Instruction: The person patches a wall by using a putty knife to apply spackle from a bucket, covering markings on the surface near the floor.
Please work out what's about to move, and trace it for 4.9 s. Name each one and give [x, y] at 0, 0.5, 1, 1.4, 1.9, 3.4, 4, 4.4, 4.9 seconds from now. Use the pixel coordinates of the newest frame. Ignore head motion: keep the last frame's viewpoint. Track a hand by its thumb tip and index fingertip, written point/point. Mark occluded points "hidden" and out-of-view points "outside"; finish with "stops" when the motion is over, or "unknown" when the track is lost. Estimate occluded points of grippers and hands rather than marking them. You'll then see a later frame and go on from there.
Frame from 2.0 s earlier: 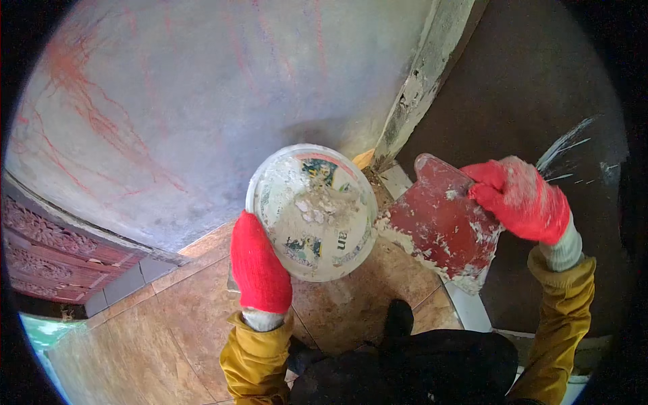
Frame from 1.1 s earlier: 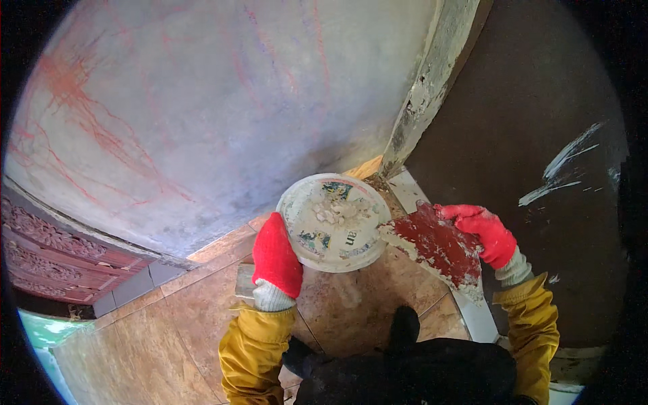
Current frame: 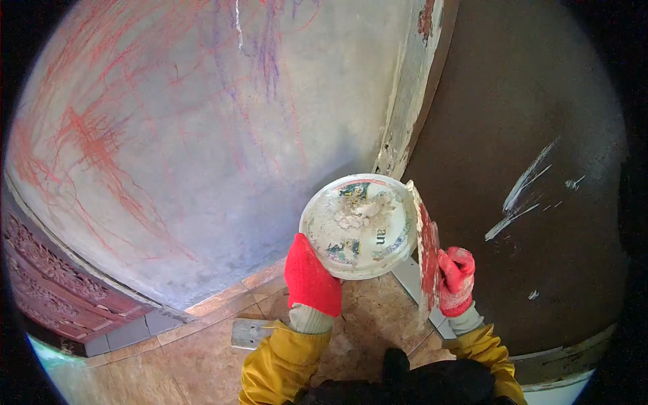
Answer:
white round bucket lid with spackle: [359, 226] [359, 238] [332, 275] [311, 310] stops
wide red putty knife: [426, 253] [455, 199] [441, 186] [388, 267] [371, 271] [364, 259] [359, 257] stops
left hand: [316, 239]/[321, 234] [316, 248]/[327, 244] [298, 285]/[297, 279] [274, 317]/[281, 313] [272, 320]/[281, 315] [268, 317]/[278, 311] [270, 320]/[276, 315] [268, 319]/[277, 312] [270, 317]/[279, 310]
right hand: [441, 272]/[439, 255] [440, 230]/[441, 223] [437, 214]/[433, 221] [412, 279]/[406, 266] [399, 285]/[389, 269] [388, 273]/[381, 255] [384, 265]/[374, 256] stops

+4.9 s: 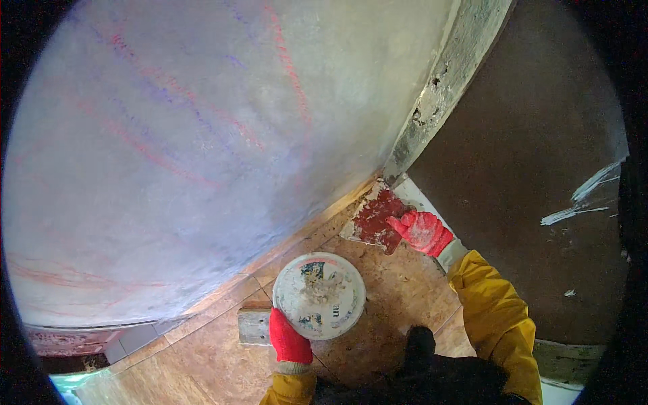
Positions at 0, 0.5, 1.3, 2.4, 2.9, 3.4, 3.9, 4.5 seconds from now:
white round bucket lid with spackle: [319, 296] [318, 293] [325, 292] [326, 292] [330, 290] [337, 289] [338, 292] [339, 295]
wide red putty knife: [377, 219] [395, 221] [485, 119] [486, 93] [483, 80] [472, 81] [469, 77] [464, 89]
left hand: [276, 310]/[285, 296] [273, 310]/[284, 297] [279, 310]/[290, 298] [285, 308]/[287, 299] [290, 307]/[288, 294] [291, 303]/[296, 291] stops
right hand: [405, 230]/[392, 218] [425, 237]/[416, 228] [472, 157]/[486, 141] [489, 142]/[492, 133] [489, 134]/[497, 111] [484, 138]/[489, 116] [478, 137]/[484, 113] [475, 140]/[480, 127]

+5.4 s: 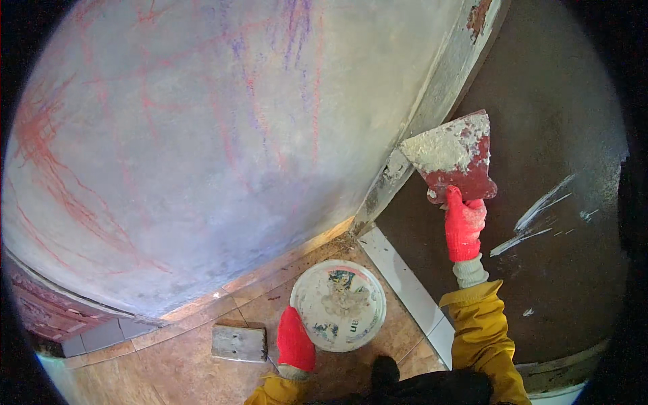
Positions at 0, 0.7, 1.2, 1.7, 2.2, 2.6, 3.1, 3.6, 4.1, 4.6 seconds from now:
white round bucket lid with spackle: [338, 305] [337, 307] [340, 309] [338, 310] [337, 304] [335, 299] [343, 300] [346, 300] [350, 291] [349, 291]
wide red putty knife: [454, 157] [448, 174] [447, 168] [460, 135] [457, 226] [419, 332] [410, 337] [405, 332] [403, 328] [407, 322]
left hand: [291, 314]/[295, 308] [298, 315]/[299, 308] [303, 316]/[303, 308] [302, 317]/[298, 308] [298, 315]/[293, 301] [291, 311]/[291, 296] [298, 312]/[297, 295] [303, 319]/[292, 301] [303, 305]/[299, 289] [301, 300]/[302, 285]
right hand: [451, 188]/[453, 184] [444, 201]/[441, 212] [446, 198]/[450, 192] [462, 172]/[467, 162] [460, 244]/[461, 241] [436, 324]/[438, 312] [434, 330]/[435, 321] [427, 333]/[431, 321] stops

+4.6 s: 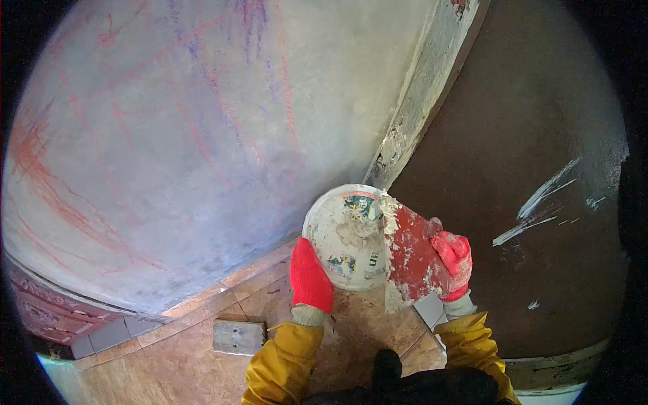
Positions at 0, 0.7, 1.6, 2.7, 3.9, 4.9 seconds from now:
white round bucket lid with spackle: [353, 236] [349, 231] [337, 249] [342, 263] [355, 233] [362, 234]
wide red putty knife: [412, 251] [421, 258] [417, 258] [414, 278] [422, 208] [436, 159]
left hand: [310, 248]/[309, 238] [304, 239]/[296, 227] [298, 230]/[302, 203] [313, 228]/[325, 204] [309, 224]/[310, 206] [317, 223]/[315, 209]
right hand: [429, 260]/[434, 240] [434, 256]/[439, 239] [440, 248]/[433, 234] [426, 263]/[424, 250] [427, 215]/[432, 203] [427, 186]/[428, 185]

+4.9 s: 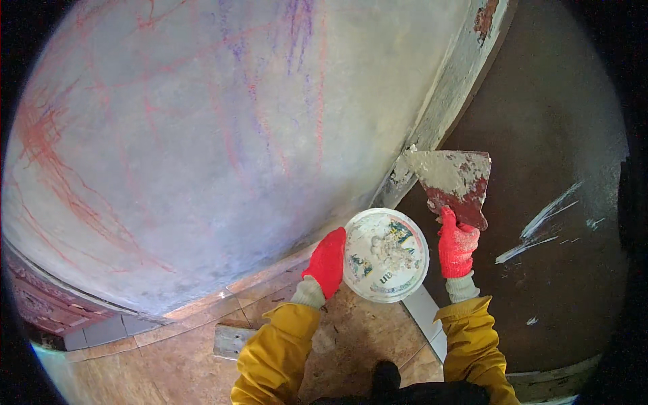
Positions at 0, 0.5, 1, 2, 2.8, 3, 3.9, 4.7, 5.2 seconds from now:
wide red putty knife: [456, 182] [456, 180] [452, 171] [458, 166] [457, 162] [460, 154] [445, 151] [443, 141] [454, 168]
left hand: [343, 245]/[340, 231] [341, 246]/[340, 230] [341, 245]/[340, 229] [342, 241]/[340, 225] [344, 241]/[342, 227] [344, 244]/[342, 228] [345, 248]/[344, 236] [344, 256]/[341, 244] [342, 258]/[340, 247]
right hand: [448, 209]/[448, 207] [449, 209]/[445, 214] [449, 201]/[448, 201] [455, 201]/[456, 197] [456, 197]/[460, 187] [457, 186]/[459, 181] [447, 184]/[450, 177] [447, 174]/[452, 163] [453, 194]/[453, 193]

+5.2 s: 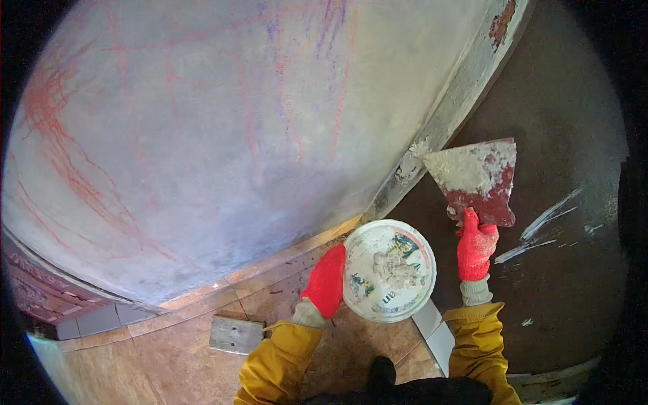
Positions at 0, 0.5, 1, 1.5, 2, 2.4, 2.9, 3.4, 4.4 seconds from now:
wide red putty knife: [476, 179] [453, 158] [477, 156] [455, 195] [447, 167] [488, 162] [446, 201] [445, 177] [457, 169]
right hand: [471, 208]/[470, 206] [454, 193]/[463, 181] [468, 191]/[475, 178] [448, 220]/[452, 212] [447, 201]/[451, 192] [468, 192]/[477, 181] [459, 220]/[462, 200] [471, 201]/[469, 178] [454, 202]/[457, 195]

